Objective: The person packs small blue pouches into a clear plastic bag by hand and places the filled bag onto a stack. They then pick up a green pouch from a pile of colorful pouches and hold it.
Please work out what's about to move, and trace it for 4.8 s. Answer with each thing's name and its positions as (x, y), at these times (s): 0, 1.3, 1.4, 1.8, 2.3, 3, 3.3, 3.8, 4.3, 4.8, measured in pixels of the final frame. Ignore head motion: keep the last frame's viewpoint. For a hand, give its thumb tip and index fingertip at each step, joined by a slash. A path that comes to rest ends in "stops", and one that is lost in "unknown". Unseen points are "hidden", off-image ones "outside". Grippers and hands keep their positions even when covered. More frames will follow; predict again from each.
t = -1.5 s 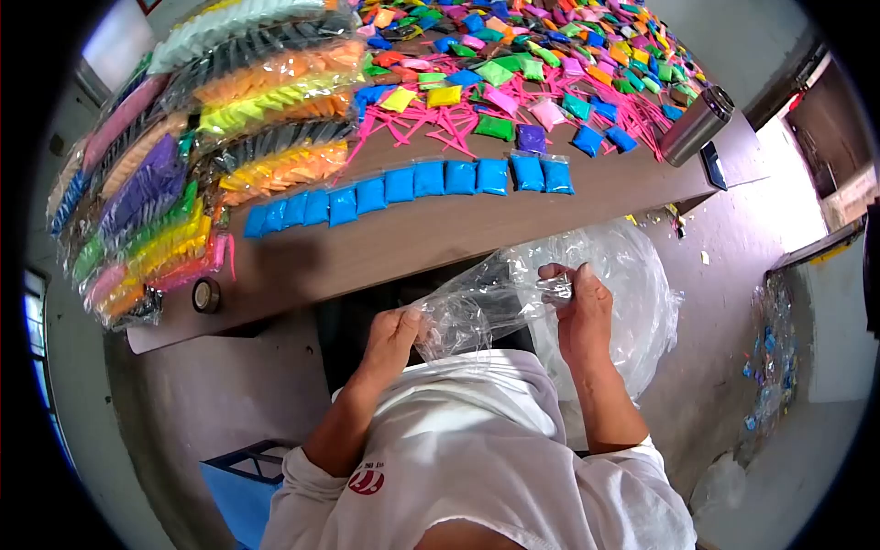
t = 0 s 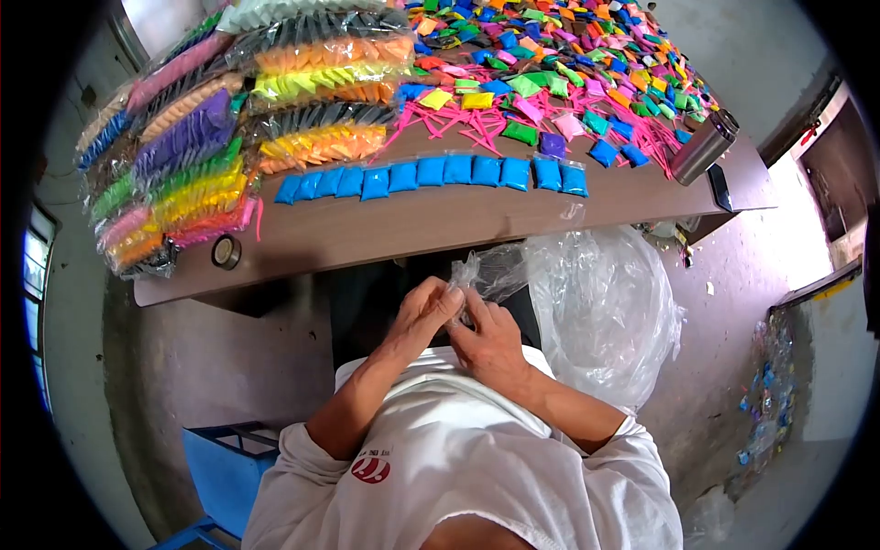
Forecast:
clear plastic bag: (492, 275) (476, 285) (476, 287) (472, 306) (461, 325) (485, 318) (467, 305) (512, 284) (487, 278) (468, 312)
left hand: (458, 293)/(456, 303) (394, 301)/(407, 300) (386, 300)/(402, 299) (397, 307)/(413, 309) (424, 344)/(433, 325) (428, 333)/(430, 326) (388, 311)/(401, 317) (465, 349)/(460, 345) (433, 320)/(432, 305) (448, 324)/(442, 307)
right hand: (459, 337)/(445, 313) (579, 285)/(577, 280) (580, 288)/(582, 281) (544, 330)/(561, 294) (501, 337)/(498, 325) (461, 384)/(451, 376) (490, 381)/(488, 363) (537, 259)/(538, 255) (501, 324)/(473, 289) (462, 365)/(433, 322)

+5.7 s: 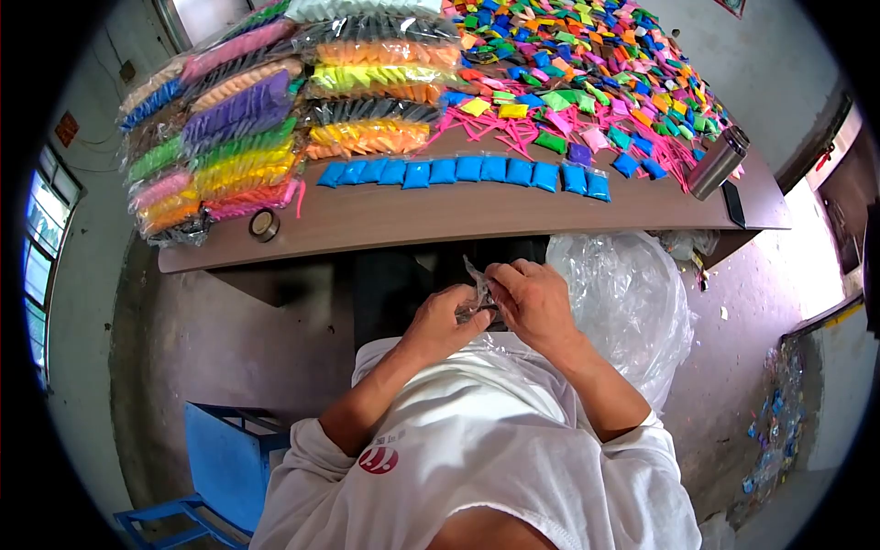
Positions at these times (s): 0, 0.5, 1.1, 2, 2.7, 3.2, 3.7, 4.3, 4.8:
clear plastic bag: (483, 291) (501, 290) (510, 273) (502, 278) (507, 283) (519, 195) (479, 200) (499, 200) (494, 204)
left hand: (485, 311)/(477, 303) (454, 290)/(456, 303) (464, 280)/(467, 279) (427, 267)/(445, 284) (454, 283)/(459, 287) (448, 175)/(459, 187) (439, 187)/(445, 192) (440, 192)/(446, 194) (445, 193)/(447, 196)
right hand: (491, 292)/(496, 281) (542, 237)/(547, 242) (467, 334)/(452, 311) (526, 342)/(538, 304) (446, 349)/(454, 319) (471, 219)/(473, 216) (445, 226)/(440, 220) (448, 222)/(448, 189) (540, 215)/(542, 195)

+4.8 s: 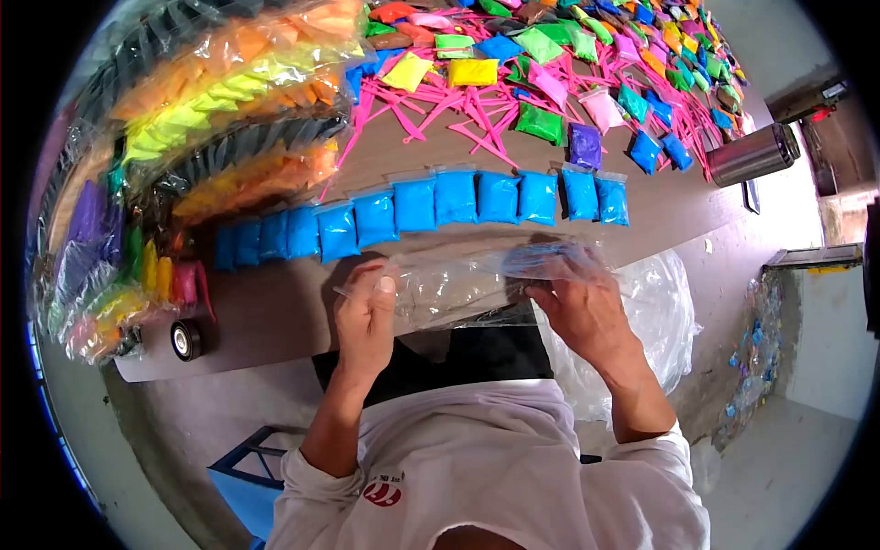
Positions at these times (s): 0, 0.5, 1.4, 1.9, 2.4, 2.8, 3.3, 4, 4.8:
clear plastic bag: (467, 286) (493, 284) (485, 281) (484, 302) (489, 296) (483, 287) (463, 286) (451, 286) (476, 286)
small blue pouch: (612, 201) (612, 201) (613, 203) (612, 200) (581, 197) (696, 222) (439, 302) (416, 313) (414, 310)
small blue pouch: (580, 195) (580, 195) (580, 195) (580, 195) (572, 207) (693, 241) (428, 310) (400, 316) (398, 314)
left hand: (388, 281)/(392, 269) (390, 284)/(395, 273) (376, 286)/(389, 278) (383, 287)/(392, 279) (381, 289)/(392, 280) (385, 289)/(394, 279) (378, 291)/(391, 280) (364, 291)/(383, 272) (402, 301)/(396, 278)
right hand: (539, 291)/(542, 258) (417, 324)/(404, 297) (625, 189)/(634, 184) (616, 196)/(609, 185) (569, 205)/(585, 174) (715, 216)/(708, 186) (410, 325)/(439, 282) (416, 339)/(408, 291) (564, 467)/(546, 445)

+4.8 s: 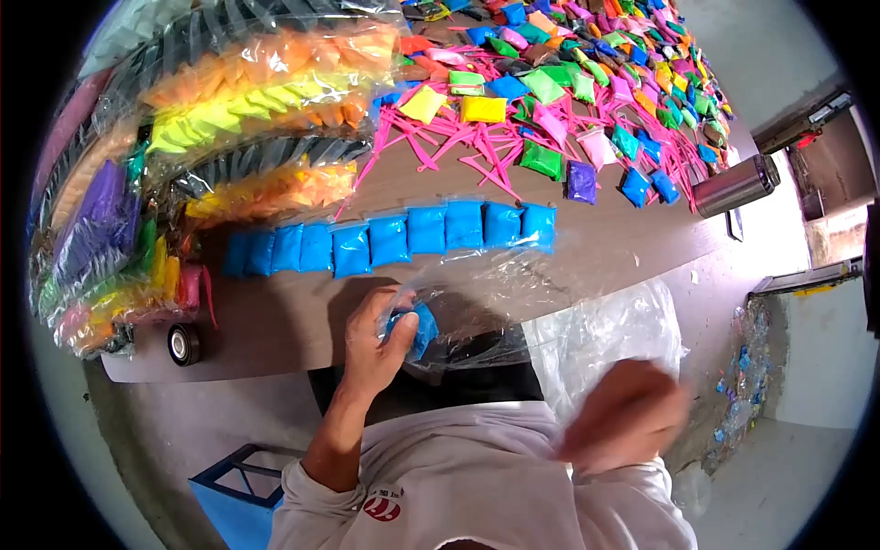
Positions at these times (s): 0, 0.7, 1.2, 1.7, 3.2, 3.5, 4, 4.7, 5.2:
small blue pouch: (538, 227) (547, 227) (512, 228) (692, 250) (453, 327) stops
small blue pouch: (502, 225) (502, 225) (498, 234) (680, 265) (439, 326) stops
small blue pouch: (465, 225) (465, 225) (465, 225) (465, 225) (465, 225) (465, 225) (465, 225) (463, 204) (447, 208)
right hand: (576, 456)/(559, 437) (545, 246)/(550, 216) (509, 237)/(509, 192) (687, 256)/(707, 227) (442, 363)/(454, 300) (454, 378)/(466, 303) (476, 174)/(471, 163) (471, 219)/(477, 186) (443, 220)/(435, 173)

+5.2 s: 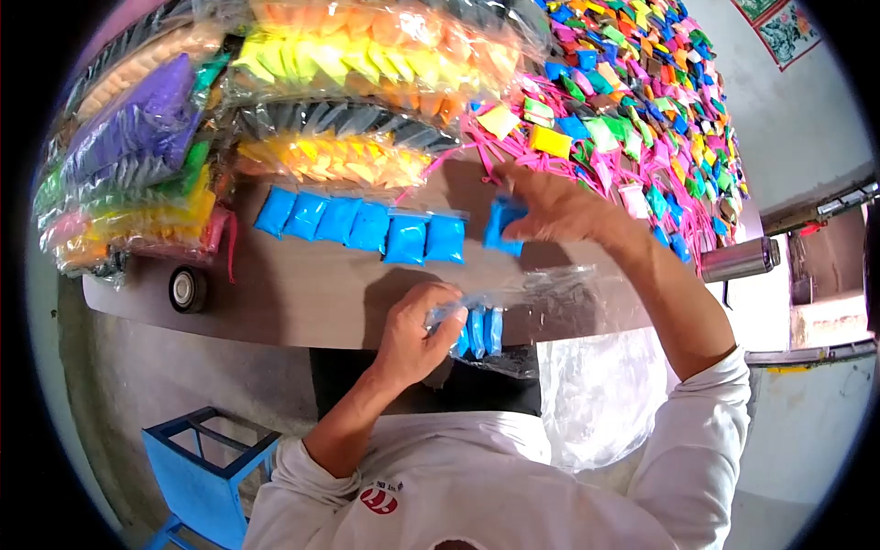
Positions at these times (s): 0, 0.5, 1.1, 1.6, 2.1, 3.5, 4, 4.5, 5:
clear plastic bag: (536, 316) (538, 297) (542, 296) (537, 299) (513, 307) (518, 308) (539, 299) (543, 300) (512, 311)
small blue pouch: (512, 223) (554, 317) (528, 317) (518, 323) stops
small blue pouch: (499, 231) (537, 329) (513, 319) (504, 323) stops
small blue pouch: (445, 239) (445, 239) (445, 239) (445, 239) (445, 239) (457, 200) (573, 308) (550, 318) (548, 322)
small blue pouch: (406, 239) (406, 239) (406, 239) (406, 239) (406, 239) (443, 213) (559, 315) (533, 320) (535, 323)
right hand: (509, 233)/(507, 188) (546, 340)/(557, 310) (516, 350)/(529, 294) (521, 356)/(526, 310) (581, 256)/(567, 239) (455, 223)/(450, 161) (560, 328)/(577, 296) (549, 349)/(561, 316) (526, 263)/(519, 248)

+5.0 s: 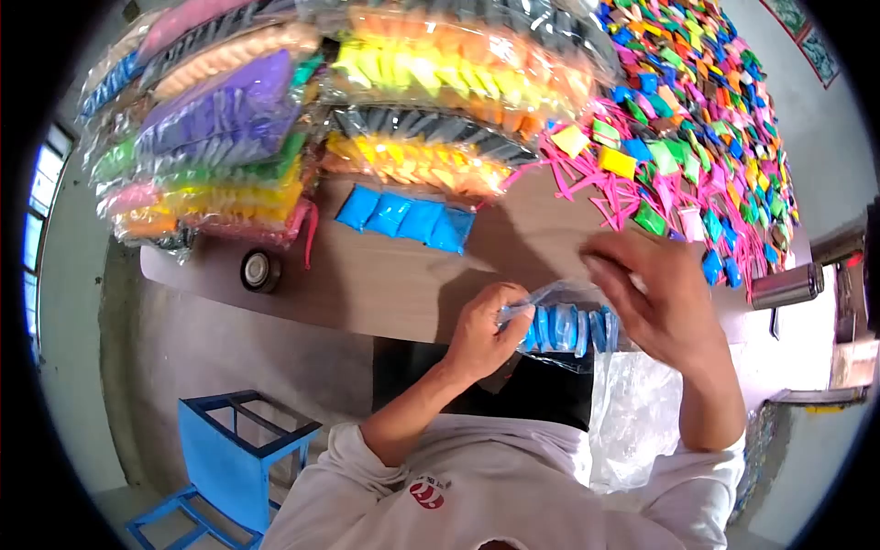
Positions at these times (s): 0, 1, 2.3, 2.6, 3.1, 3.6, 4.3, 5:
clear plastic bag: (577, 316) (565, 322) (607, 313) (608, 315) (622, 297) (609, 319) (614, 316) (604, 312)
small blue pouch: (451, 230) (428, 219) (637, 328) stops
small blue pouch: (419, 221) (419, 221) (626, 329) stops
small blue pouch: (388, 214) (388, 214) (388, 214) (388, 214) (388, 214) (379, 219) (346, 222) (681, 329)
small blue pouch: (357, 208) (357, 208) (357, 208) (357, 208) (357, 208) (357, 208) (341, 230) (665, 343)
right hand: (600, 263)/(594, 250) (417, 233)/(426, 198) (632, 347)/(652, 330) (641, 340)/(649, 330) (534, 343)/(523, 326) (394, 209)/(404, 195) (356, 212)/(358, 185) (665, 347)/(684, 329)

